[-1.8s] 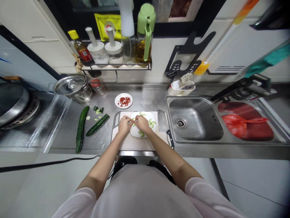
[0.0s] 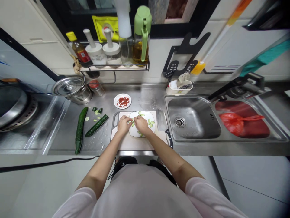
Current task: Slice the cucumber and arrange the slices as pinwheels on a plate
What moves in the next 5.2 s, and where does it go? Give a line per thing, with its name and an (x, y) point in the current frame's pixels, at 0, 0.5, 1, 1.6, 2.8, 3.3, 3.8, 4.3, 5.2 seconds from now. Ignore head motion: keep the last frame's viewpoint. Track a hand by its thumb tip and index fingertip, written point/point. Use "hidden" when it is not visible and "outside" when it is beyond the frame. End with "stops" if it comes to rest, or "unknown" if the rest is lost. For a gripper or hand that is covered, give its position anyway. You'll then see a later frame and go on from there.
small red chili piece: hidden hidden hidden hidden hidden (121, 103) (132, 107) (140, 109) (141, 114)
left hand: (131, 122)/(132, 121) (131, 122)/(132, 120) (125, 120)/(126, 117) (122, 129)/(122, 126) (117, 101)/(117, 101) (120, 102)/(120, 103) (132, 106)/(130, 105) (140, 110)/(139, 107) (138, 114)/(140, 113)
right hand: (135, 121)/(134, 120) (145, 119)/(143, 118) (167, 123)/(164, 123) (169, 127)/(167, 127) (164, 123)/(163, 123) (164, 123)/(162, 123) (149, 111)/(147, 111) (142, 110)/(141, 111) (142, 113)/(142, 115)

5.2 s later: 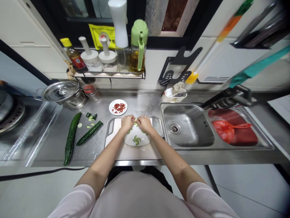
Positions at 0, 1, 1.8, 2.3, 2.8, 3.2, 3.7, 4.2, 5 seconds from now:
small red chili piece: hidden hidden hidden hidden hidden hidden hidden (115, 109) (135, 119)
left hand: (133, 121)/(135, 120) (135, 121)/(135, 120) (122, 121)/(122, 120) (112, 108)/(112, 108) (114, 105)/(115, 104) (116, 108)/(115, 107) (113, 108)/(115, 105) (115, 110)/(115, 110) (133, 120)/(133, 120)
right hand: (138, 120)/(137, 122) (138, 121)/(137, 122) (150, 123)/(150, 125) (152, 130)/(153, 131) (154, 133)/(153, 133) (153, 133)/(153, 133) (153, 133)/(152, 134) (153, 134)/(152, 135) (145, 122)/(143, 122)

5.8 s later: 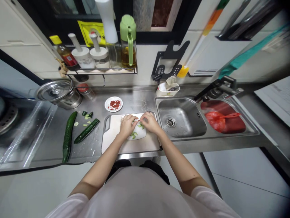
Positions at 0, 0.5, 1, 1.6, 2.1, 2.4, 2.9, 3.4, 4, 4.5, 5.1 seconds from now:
small red chili piece: hidden hidden hidden hidden hidden hidden hidden hidden (108, 105) (130, 122) (132, 131)
left hand: (137, 121)/(137, 120) (139, 123)/(139, 123) (140, 123)/(140, 124) (140, 123)/(140, 123) (139, 121)/(138, 121) (128, 124)/(129, 124) (105, 108)/(105, 107) (105, 105)/(107, 105) (107, 104)/(108, 105) (129, 122)/(130, 123) (130, 131)/(131, 131)
right hand: (141, 120)/(140, 121) (143, 123)/(143, 124) (143, 124)/(143, 125) (144, 121)/(143, 121) (144, 120)/(143, 119) (143, 125)/(141, 125) (143, 126)/(142, 126) (145, 127)/(144, 127) (146, 127)/(144, 127) (136, 123)/(135, 124) (134, 131)/(134, 132)

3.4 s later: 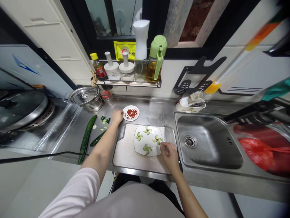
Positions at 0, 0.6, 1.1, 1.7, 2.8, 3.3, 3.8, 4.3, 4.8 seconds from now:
small red chili piece: hidden (125, 114) (146, 137) (147, 148) stops
left hand: (122, 114)/(123, 113) (124, 112)/(124, 113) (144, 137)/(145, 138) (145, 146)/(146, 147) (144, 147)/(145, 148) (145, 148)/(145, 149) (145, 147)/(145, 148) (135, 134)/(136, 134) (129, 117)/(130, 117)
right hand: (162, 146)/(161, 145) (163, 146)/(161, 145) (153, 140)/(151, 140) (149, 147)/(148, 148) (148, 148)/(148, 150) (148, 148)/(148, 150) (149, 146)/(149, 148) (153, 145)/(152, 146) (155, 145)/(154, 147)

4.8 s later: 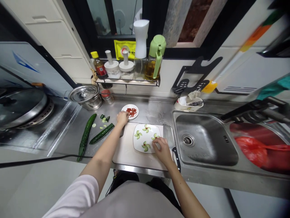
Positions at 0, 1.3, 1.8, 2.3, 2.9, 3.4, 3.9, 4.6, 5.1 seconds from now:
small red chili piece: (128, 114) (136, 136) (142, 153) (140, 148) (141, 139) (139, 134) stops
left hand: (128, 115)/(129, 115) (136, 137)/(136, 138) (144, 156)/(142, 157) (139, 148)/(138, 145) (134, 138)/(134, 136) (134, 133)/(134, 131) (135, 134)/(136, 133) (135, 133)/(136, 132) (132, 131)/(132, 130)
right hand: (154, 142)/(153, 144) (154, 147)/(152, 149) (144, 156)/(142, 156) (142, 148)/(140, 150) (143, 140)/(142, 141) (140, 133)/(139, 135) stops

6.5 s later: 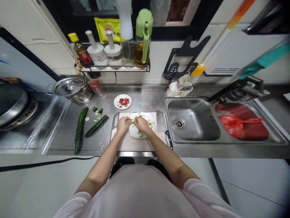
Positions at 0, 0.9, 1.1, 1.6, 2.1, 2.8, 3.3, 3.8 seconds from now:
white square plate: (142, 125) (142, 125) (142, 125) (142, 125) (142, 125) (142, 126) (143, 132) (143, 133)
left hand: (130, 121)/(130, 120) (128, 122)/(128, 120) (126, 124)/(126, 122) (129, 134)/(125, 128) (132, 132)/(130, 127) (131, 134)/(129, 128) (129, 143)/(127, 134) (129, 144)/(126, 134)
right hand: (135, 121)/(135, 122) (138, 118)/(138, 119) (148, 118)/(148, 120) (157, 137)/(158, 133) (152, 133)/(154, 129) (155, 134)/(157, 131) (159, 142)/(161, 138) (159, 143)/(160, 139)

